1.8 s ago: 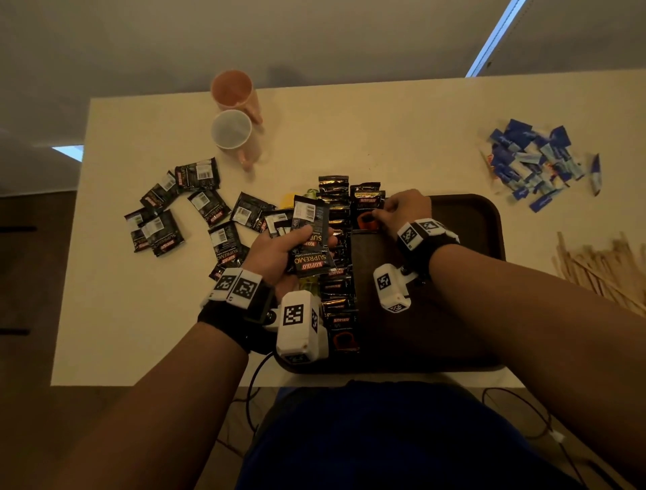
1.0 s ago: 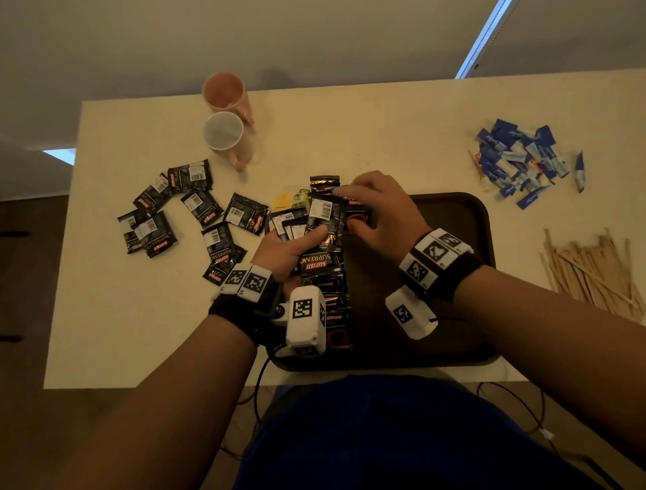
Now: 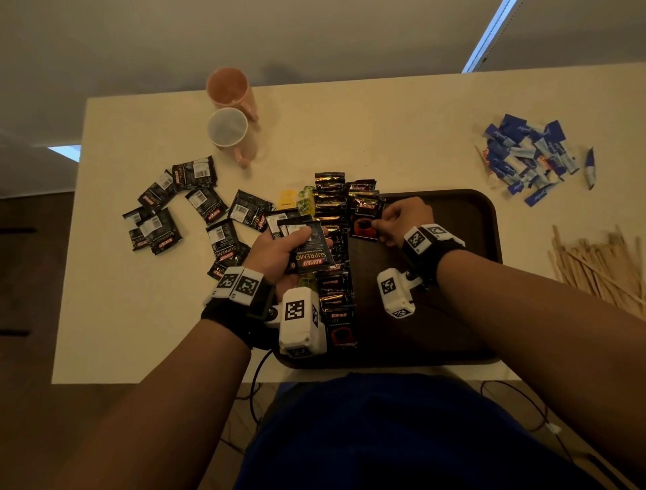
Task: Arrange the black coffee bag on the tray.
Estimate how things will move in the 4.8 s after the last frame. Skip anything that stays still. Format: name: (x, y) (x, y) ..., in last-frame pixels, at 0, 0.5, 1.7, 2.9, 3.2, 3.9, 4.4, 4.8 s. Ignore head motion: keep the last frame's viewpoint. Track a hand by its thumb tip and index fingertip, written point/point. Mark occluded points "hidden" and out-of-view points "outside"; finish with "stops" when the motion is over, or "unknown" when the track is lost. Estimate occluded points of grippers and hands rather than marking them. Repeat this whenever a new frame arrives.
stack of black coffee bags: (303, 243) (310, 241) (307, 243) (304, 246) (301, 247) (309, 245) (315, 247) (308, 247)
black coffee bag: (309, 245) (316, 242) (324, 240) (367, 229) (361, 229) (359, 231) hidden hidden
black coffee bag: hidden hidden hidden (314, 244) (310, 245) (317, 245) (335, 249) (341, 239)
left hand: (309, 232)/(308, 226) (316, 229)/(310, 224) (307, 221)/(315, 230) (300, 231)/(303, 235) (296, 231)/(297, 237) (303, 231)/(303, 235) (324, 229)/(325, 232) (314, 243)/(314, 240)
right hand: (374, 221)/(381, 223) (375, 213)/(380, 220) (348, 242)/(333, 230) (380, 227)/(378, 230) (372, 223)/(377, 228) (385, 224)/(385, 210) (355, 260)/(340, 245) (362, 240)/(347, 229)

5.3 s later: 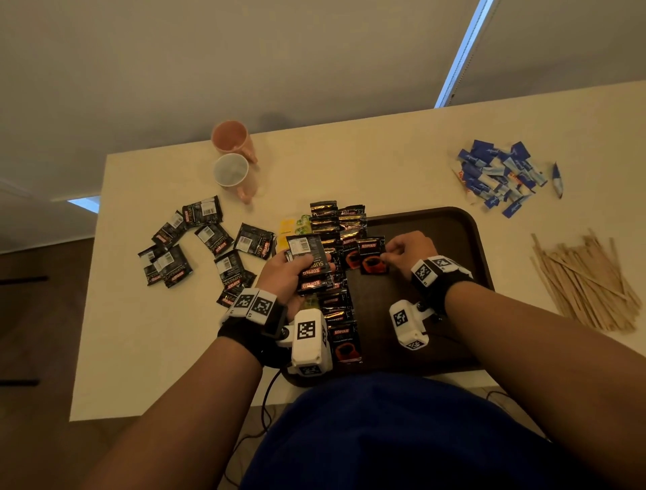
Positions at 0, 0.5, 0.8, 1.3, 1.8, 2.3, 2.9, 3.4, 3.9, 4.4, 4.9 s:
stack of black coffee bags: (310, 261) (307, 263) (305, 264) (304, 266) (315, 273) (317, 272) (311, 273) (308, 271) (310, 270) (314, 266) (318, 278)
black coffee bag: (372, 257) (361, 257) (355, 256) (356, 258) (353, 261) (353, 261) (353, 261) hidden hidden hidden hidden
black coffee bag: (307, 254) (304, 254) (302, 255) (303, 256) (322, 255) (333, 253) (370, 263) (355, 262) stops
left hand: (311, 258)/(315, 248) (308, 259)/(312, 250) (307, 261)/(309, 252) (309, 264)/(309, 255) (324, 260)/(321, 252) (324, 270)/(325, 254) (315, 281)/(311, 258) (311, 280)/(308, 258) (313, 277)/(310, 256) (318, 269)/(313, 254) (316, 259)/(320, 258)
right hand: (382, 256)/(384, 252) (368, 253)/(372, 254) (364, 253)/(368, 254) (363, 258)/(374, 260) (349, 256)/(332, 234) (350, 264)/(337, 253) (380, 264)/(381, 260) (364, 259)/(372, 265) (362, 261)/(372, 268) (361, 251)/(356, 235) (343, 267)/(333, 258)

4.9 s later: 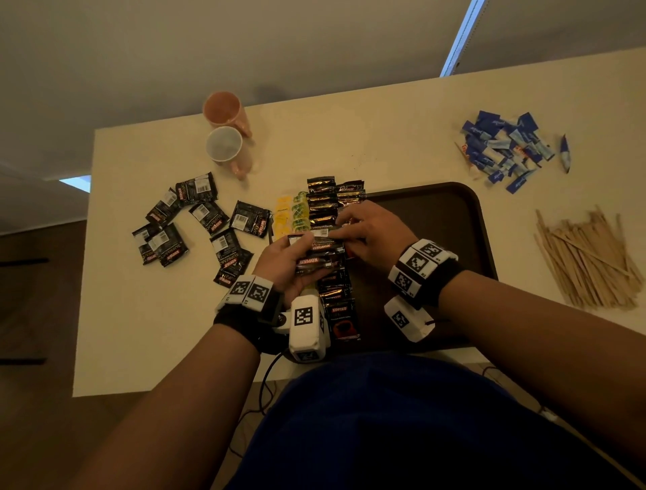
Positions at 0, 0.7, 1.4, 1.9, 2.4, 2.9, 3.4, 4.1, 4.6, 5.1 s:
stack of black coffee bags: (316, 255) (311, 246) (303, 246) (303, 243) (317, 241) (331, 237) (374, 263) (358, 260) stops
black coffee bag: (324, 237) (371, 239) (355, 249) (357, 249) (356, 253) (356, 253) (356, 253) hidden hidden hidden
left hand: (313, 235)/(317, 235) (312, 243)/(313, 232) (304, 244)/(306, 235) (304, 242)/(304, 233) (316, 238)/(302, 223) (306, 262)/(315, 238) (299, 257)/(303, 245) (290, 261)/(296, 250) (248, 269)/(247, 260) (239, 222)/(244, 206)
right hand: (341, 243)/(331, 234) (383, 240)/(385, 234) (363, 246)/(371, 251) (368, 253)/(375, 255) (351, 237)/(347, 224) (345, 235)/(344, 237) (383, 264)/(390, 269) (367, 258)/(379, 265) (349, 249)/(359, 260) (277, 264)/(284, 271)

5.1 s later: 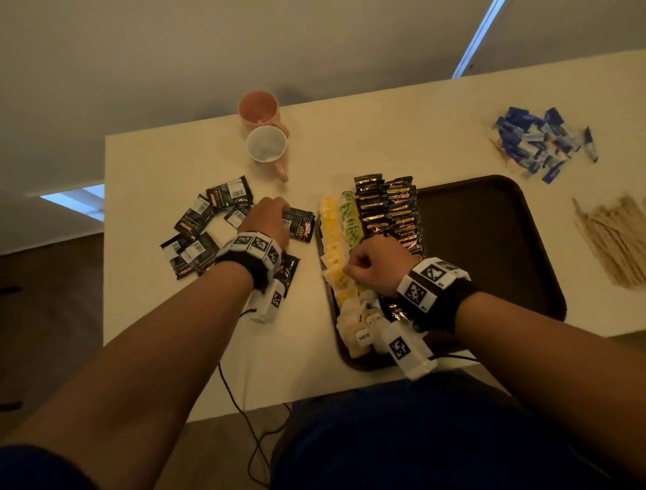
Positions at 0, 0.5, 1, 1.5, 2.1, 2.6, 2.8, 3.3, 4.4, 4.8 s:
black coffee bag: (297, 223) (297, 219) (274, 265) (285, 262) (276, 246) (273, 248) (287, 249) (316, 242) (324, 240) (322, 242)
bunch of black coffee bags: (191, 254) (191, 254) (191, 254) (210, 262) (247, 257) (273, 260) (291, 260) (319, 255) stops
black coffee bag: (264, 256) (264, 256) (264, 256) (264, 256) (264, 256) (264, 256) (264, 256) (268, 261) (261, 251) (271, 272)
left hand: (284, 226)/(287, 209) (291, 222)/(288, 210) (236, 251)/(232, 237) (215, 259)/(181, 246) (246, 261)/(244, 257) (271, 247)/(257, 234) (254, 235)/(257, 238) (295, 287)/(250, 249) (264, 265)/(250, 256) (260, 285)/(257, 261)
right hand: (343, 265)/(349, 273) (326, 255)/(327, 254) (278, 260)/(279, 254) (291, 257)/(292, 251) (282, 255)/(280, 243) (270, 250)/(272, 256) (289, 256)/(292, 248) (320, 245)/(322, 237) (327, 244)/(334, 233) (325, 245)/(328, 236)

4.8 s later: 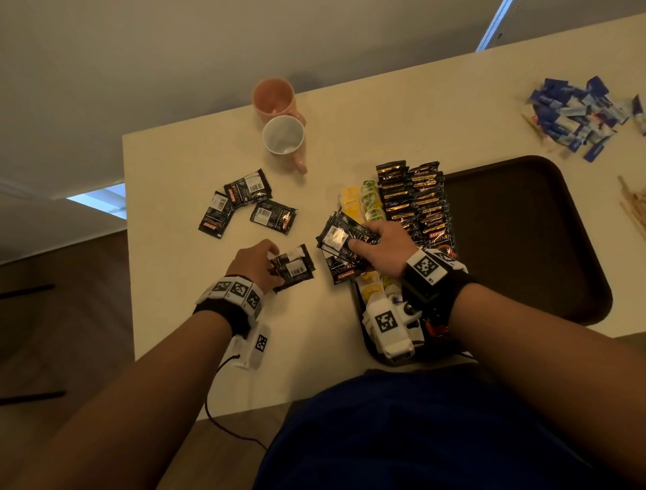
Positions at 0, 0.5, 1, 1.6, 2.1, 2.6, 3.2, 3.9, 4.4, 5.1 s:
black coffee bag: (344, 236) (349, 222) hidden hidden hidden hidden hidden hidden hidden hidden
bunch of black coffee bags: (344, 249) (349, 235) (329, 217) (322, 220) (309, 227) (277, 247) (269, 274) (206, 263) (207, 205) (200, 241)
black coffee bag: (292, 267) (297, 255) (311, 231) (304, 234) (303, 233) hidden hidden hidden hidden hidden
black coffee bag: (296, 272) (299, 261) (313, 241) (302, 247) (301, 251) hidden hidden hidden hidden hidden
black coffee bag: (274, 216) (274, 216) (274, 216) (274, 216) (274, 216) (274, 216) (274, 216) (272, 216) (271, 216) (268, 237)
black coffee bag: (217, 214) (217, 214) (217, 214) (217, 214) (217, 214) (217, 214) (217, 214) (217, 214) (225, 214) (232, 252)
left hand: (281, 281)/(277, 257) (290, 273)/(281, 262) (316, 249)/(300, 240) (311, 256)/(303, 239) (314, 225)/(300, 227) (295, 236)/(291, 225) (304, 268)/(296, 250) (238, 255)/(234, 248) (233, 213)/(210, 211) (224, 254)/(210, 238)
right hand: (348, 239)/(350, 230) (352, 227)/(357, 216) (336, 218)/(330, 214) (310, 234)/(318, 219) (299, 228)/(307, 217) (295, 297)/(283, 197) (291, 301)/(261, 235) (278, 240)/(279, 234) (280, 217)/(281, 216) (279, 231)/(278, 222)

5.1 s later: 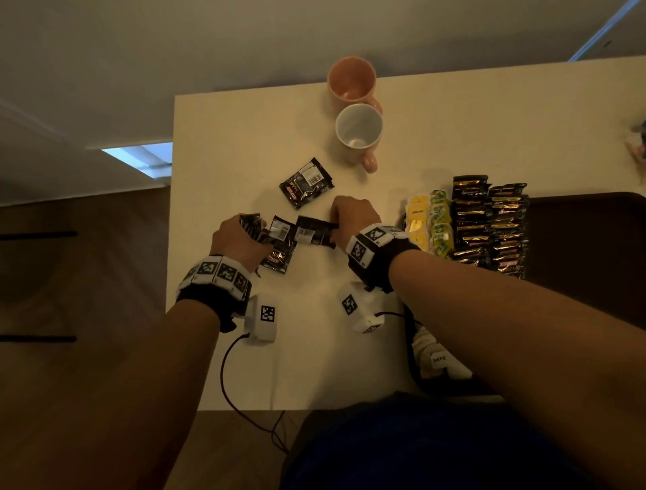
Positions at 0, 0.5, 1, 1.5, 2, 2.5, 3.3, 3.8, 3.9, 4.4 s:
bunch of black coffee bags: (253, 229) (307, 234) (295, 251) (297, 242) (294, 239) (320, 250) (322, 231) (275, 229) (270, 225) (260, 211)
black coffee bag: (316, 232) (342, 277) (360, 251) (368, 254) (377, 251) (360, 283) (335, 229) hidden hidden hidden
black coffee bag: (280, 243) (333, 257) (359, 242) (353, 258) (347, 254) (345, 285) (331, 236) hidden hidden hidden
left hand: (271, 245)/(258, 224) (321, 262)/(331, 234) (325, 253)/(321, 230) (326, 242)/(324, 221) (324, 240)/(322, 227) (344, 259)/(350, 236) (348, 225)/(341, 203) (302, 210)/(294, 221) (301, 205)/(289, 214) (281, 186)/(276, 200)
right hand: (335, 231)/(334, 220) (355, 264)/(350, 259) (373, 255)/(375, 250) (381, 257)/(384, 252) (388, 246)/(386, 245) (370, 264)/(375, 255) (350, 247)/(355, 258) (350, 225)/(354, 241) (337, 222)/(340, 234) (307, 191)/(298, 178)

